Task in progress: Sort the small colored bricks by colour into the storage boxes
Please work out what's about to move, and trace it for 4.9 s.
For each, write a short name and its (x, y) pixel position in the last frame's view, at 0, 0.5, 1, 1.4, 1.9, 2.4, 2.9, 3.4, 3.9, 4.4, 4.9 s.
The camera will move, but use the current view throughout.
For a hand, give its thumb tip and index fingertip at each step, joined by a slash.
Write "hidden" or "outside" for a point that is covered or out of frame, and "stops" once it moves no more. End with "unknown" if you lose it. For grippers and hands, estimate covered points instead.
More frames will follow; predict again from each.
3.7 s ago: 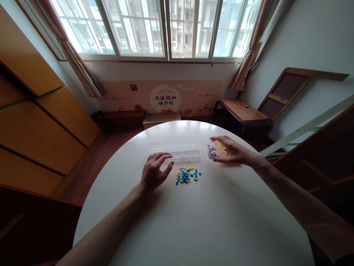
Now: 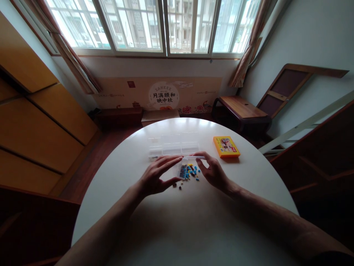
small clear plastic box: (188, 164) (188, 168) (207, 143) (206, 146) stops
orange hinged plastic box: (226, 147) (226, 147) (226, 147) (226, 147) (226, 147) (226, 147) (230, 146) (241, 152) (189, 168) (181, 165) (179, 165)
left hand: (180, 180)/(183, 159) (182, 183)/(180, 159) (179, 174)/(180, 157) (179, 174)/(180, 158) (179, 173)/(180, 158) (179, 173)/(180, 158) (180, 173)/(182, 157) (180, 173)/(182, 158) (178, 180)/(178, 154) (175, 176)/(173, 153) (173, 174)/(171, 149)
right hand: (197, 160)/(192, 157) (198, 152)/(197, 155) (215, 135)/(215, 137) (212, 133)/(213, 135) (211, 135)/(210, 136) (213, 139)/(213, 130) (225, 151)/(227, 138) (240, 162)/(241, 144) (196, 184)/(188, 159) (185, 178)/(179, 158) (194, 164)/(183, 158)

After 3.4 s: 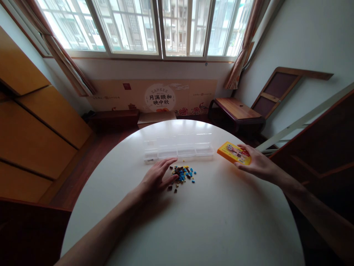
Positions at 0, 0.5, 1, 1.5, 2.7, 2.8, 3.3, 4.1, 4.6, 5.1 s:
orange hinged plastic box: (233, 154) (182, 171) (175, 169) (174, 169) (177, 169) (177, 168) (175, 168) (176, 162) (190, 154) (238, 147)
left hand: (176, 176)/(178, 160) (173, 183)/(173, 157) (170, 179)/(169, 156) (168, 177)/(167, 152) (168, 193)/(172, 155) (168, 194)/(172, 156) (164, 196)/(172, 158) (157, 186)/(165, 163) (166, 172)/(167, 164) (171, 172)/(173, 168)
right hand: (235, 164)/(236, 145) (191, 187)/(183, 162) (180, 181)/(174, 161) (189, 166)/(178, 160) (194, 167)/(188, 163) (194, 166)/(189, 163) (194, 165)/(189, 161) (196, 163)/(192, 160) (216, 147)/(215, 143) (246, 133)/(242, 127)

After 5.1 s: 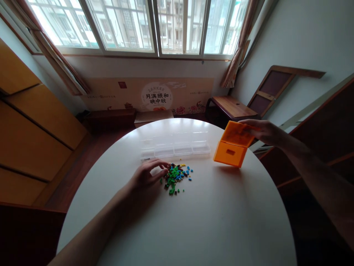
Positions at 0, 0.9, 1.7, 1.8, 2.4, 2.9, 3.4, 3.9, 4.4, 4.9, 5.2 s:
orange hinged plastic box: (234, 145) (221, 143) stops
pile of small colored bricks: (176, 177) (176, 177) (176, 177) (176, 177) (176, 177) (177, 179) (160, 186) (114, 203) (107, 207) (127, 201) (127, 201)
left hand: (167, 171)/(170, 167) (165, 171)/(169, 169) (172, 179)/(173, 163) (173, 181)/(175, 163) (174, 182)/(174, 161) (175, 196)/(175, 162) (137, 190)/(140, 168) (100, 193)/(107, 178) (93, 193)/(100, 180) (167, 199)/(164, 177) (195, 203)/(189, 173)
right hand: (242, 131)/(238, 125) (224, 129)/(218, 123) (225, 148)/(226, 137) (223, 153)/(226, 141) (225, 152)/(225, 141) (179, 196)/(181, 160) (151, 200)/(156, 167) (113, 209)/(116, 186) (97, 221)/(105, 189) (202, 199)/(196, 174) (206, 198)/(204, 170)

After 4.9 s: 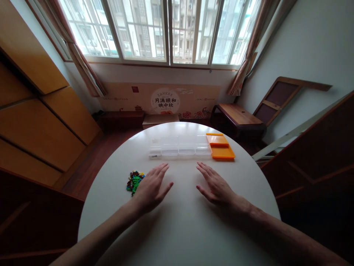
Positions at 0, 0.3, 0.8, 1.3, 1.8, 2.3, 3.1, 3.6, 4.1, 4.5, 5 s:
pile of small colored bricks: (135, 183) (135, 183) (135, 183) (135, 183) (135, 183) (135, 183) (149, 184) (170, 177) (187, 171) (183, 170) (181, 171)
left hand: (171, 183)/(170, 167) (194, 190)/(190, 166) (190, 190)/(190, 166) (190, 190)/(190, 167) (190, 190)/(190, 167) (174, 186)/(175, 165) (155, 194)/(159, 168) (174, 181)/(177, 164) (194, 178)/(195, 162) (186, 176)/(189, 158) (179, 182)/(180, 164)
right hand: (199, 187)/(196, 167) (202, 188)/(203, 165) (198, 186)/(199, 164) (197, 187)/(199, 165) (197, 187)/(199, 165) (199, 187)/(198, 165) (198, 187)/(198, 166) (199, 186)/(198, 166) (200, 184)/(200, 165) (195, 183)/(194, 162) (188, 177)/(184, 160)

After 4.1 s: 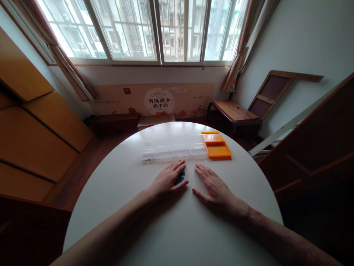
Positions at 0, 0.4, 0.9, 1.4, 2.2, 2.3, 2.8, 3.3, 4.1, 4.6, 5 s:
small clear plastic box with dark label: (148, 154) (148, 154) (148, 154) (148, 154) (147, 149) (147, 149) (145, 149) (143, 150) (141, 151) stops
left hand: (187, 183)/(188, 165) (178, 183)/(181, 162) (171, 190)/(172, 169) (174, 181)/(173, 171) (161, 158)/(157, 158) (160, 158)/(156, 158) (157, 158)/(154, 159) stops
right hand: (194, 190)/(194, 168) (189, 189)/(187, 166) (181, 183)/(176, 164) (182, 179)/(177, 172) (200, 153)/(201, 150) (200, 153)/(201, 150) (200, 155)/(201, 154) (201, 155)/(201, 154) (201, 154)/(201, 151) (201, 153)/(200, 149) (201, 153)/(200, 153)

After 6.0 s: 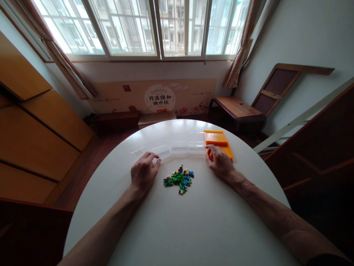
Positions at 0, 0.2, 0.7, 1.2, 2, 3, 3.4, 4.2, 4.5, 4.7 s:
small clear plastic box with dark label: (138, 154) (138, 154) (138, 154) (143, 160) stops
left hand: (158, 159)/(158, 160) (159, 159)/(158, 160) (159, 159)/(158, 158) (180, 189)/(180, 170) (164, 184)/(173, 176) (173, 183)/(177, 176) (177, 183)/(177, 177) (177, 178)/(178, 176) stops
right hand: (208, 155)/(205, 149) (208, 155)/(205, 149) (207, 155)/(205, 149) (188, 186)/(186, 170) (189, 182)/(185, 172) (191, 177)/(185, 174) (187, 180)/(183, 176) (187, 177)/(186, 175) stops

